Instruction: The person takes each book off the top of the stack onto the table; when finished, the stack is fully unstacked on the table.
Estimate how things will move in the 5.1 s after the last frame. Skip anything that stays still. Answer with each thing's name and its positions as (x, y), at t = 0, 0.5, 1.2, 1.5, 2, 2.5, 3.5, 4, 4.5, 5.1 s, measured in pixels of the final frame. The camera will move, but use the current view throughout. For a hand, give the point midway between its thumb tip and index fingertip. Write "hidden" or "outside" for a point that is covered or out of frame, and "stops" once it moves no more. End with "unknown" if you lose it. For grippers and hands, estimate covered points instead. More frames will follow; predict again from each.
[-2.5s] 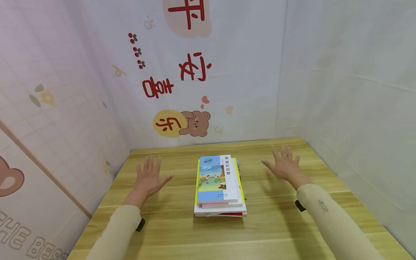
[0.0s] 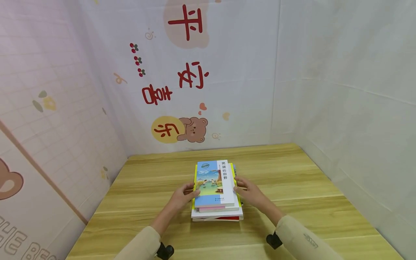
blue and white paperback: (214, 182) (214, 183) (213, 182) (209, 180) (198, 178) (171, 164) (151, 168) (141, 170) stops
pink and white paperback: (215, 209) (215, 209) (215, 209) (215, 209) (215, 209) (215, 209) (215, 209) (215, 209) (215, 209) (216, 186)
left hand: (196, 189) (198, 194) (198, 194) (194, 192) (182, 188) (154, 175) unknown

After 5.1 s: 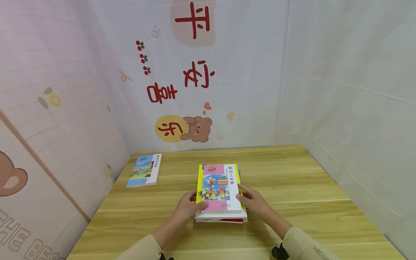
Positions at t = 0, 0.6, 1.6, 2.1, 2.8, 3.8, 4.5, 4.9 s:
pink and white paperback: (220, 187) (215, 188) (207, 189) (184, 168) (172, 162) (175, 167) stops
large yellow book: (200, 188) (200, 188) (200, 188) (200, 188) (200, 188) (200, 188) (200, 188) (220, 191)
left hand: (202, 198) (197, 197) (187, 200) (166, 182) (159, 173) (169, 169) (183, 184) (196, 197)

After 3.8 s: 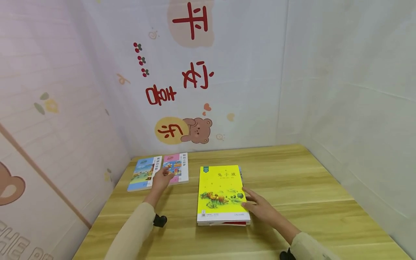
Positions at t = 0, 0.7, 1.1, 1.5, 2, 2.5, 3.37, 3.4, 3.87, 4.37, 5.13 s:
large yellow book: (222, 193) (222, 193) (225, 198) (225, 200) (226, 199) (221, 196) (196, 196) (195, 195) (173, 198) (147, 214) (131, 216)
left hand: (170, 172) (184, 187) (197, 200) (201, 206) (202, 207) (196, 206) (171, 203) (169, 203) (147, 208) (119, 227) (102, 227)

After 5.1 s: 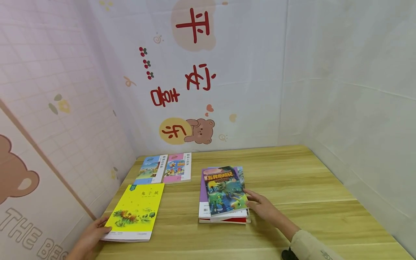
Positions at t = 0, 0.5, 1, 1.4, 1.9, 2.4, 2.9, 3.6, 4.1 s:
dark dinosaur cartoon book: (226, 190) (226, 190) (226, 190) (226, 190) (219, 193) (219, 192) (215, 193) (209, 197) (191, 192)
left hand: (108, 222) (127, 201) (162, 192) (187, 195) (201, 200) (203, 202) (199, 203) (192, 205) (174, 201)

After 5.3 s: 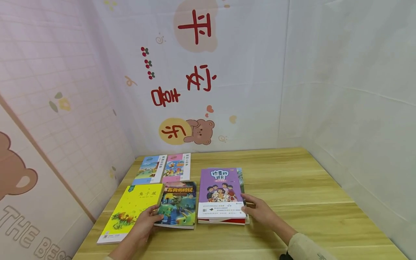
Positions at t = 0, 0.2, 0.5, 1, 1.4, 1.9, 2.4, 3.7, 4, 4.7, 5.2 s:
purple book with cartoon children: (221, 193) (221, 193) (221, 193) (221, 193) (221, 193) (227, 191) (233, 188) (261, 161) (257, 162) stops
lilac paperback with sea picture: hidden hidden hidden hidden hidden (212, 191) (212, 191) (212, 191) (212, 191) (212, 191) (224, 190)
left hand: (161, 213) (163, 209) (171, 203) (191, 201) (198, 204) (206, 205) (210, 205) stops
right hand: (242, 203) (242, 203) (242, 203) (243, 202) (243, 203) (246, 202) (254, 193) (280, 167) (276, 167) (259, 172) (244, 193)

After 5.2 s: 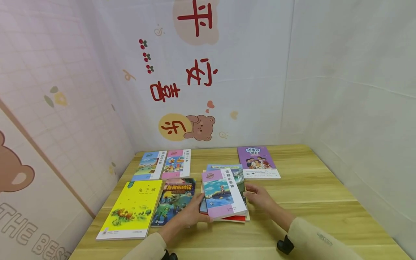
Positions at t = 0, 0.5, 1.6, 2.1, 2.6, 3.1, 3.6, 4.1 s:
lilac paperback with sea picture: (223, 193) (226, 188) (230, 187) (234, 187) (237, 186) (244, 177) (256, 168) (275, 159)
right hand: (244, 191) (244, 195) (245, 198) (249, 196) (254, 193) (261, 184) (273, 176) (291, 167)

